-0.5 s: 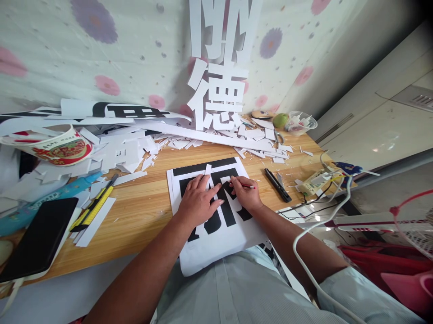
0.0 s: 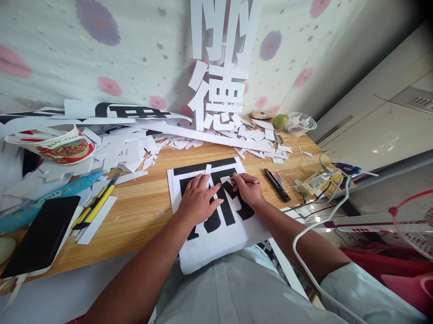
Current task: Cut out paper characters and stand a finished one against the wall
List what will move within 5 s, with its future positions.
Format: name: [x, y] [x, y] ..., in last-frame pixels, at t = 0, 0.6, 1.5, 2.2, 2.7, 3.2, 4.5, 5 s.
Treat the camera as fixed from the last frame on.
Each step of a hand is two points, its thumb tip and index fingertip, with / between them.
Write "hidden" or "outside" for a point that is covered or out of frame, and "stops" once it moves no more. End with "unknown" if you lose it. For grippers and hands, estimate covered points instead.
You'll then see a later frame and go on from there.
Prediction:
slim pen-style craft knife: [246, 182] [243, 182] [241, 189] [245, 183] stops
left hand: [220, 199]/[220, 185] [220, 199]/[220, 185] [220, 199]/[220, 185] [217, 194]/[214, 183] [220, 199]/[219, 186] [222, 212]/[223, 188] [227, 214]/[225, 188] [226, 214]/[224, 188]
right hand: [234, 172]/[232, 181] [231, 176]/[232, 185] [228, 182]/[229, 191] [234, 177]/[232, 185] stops

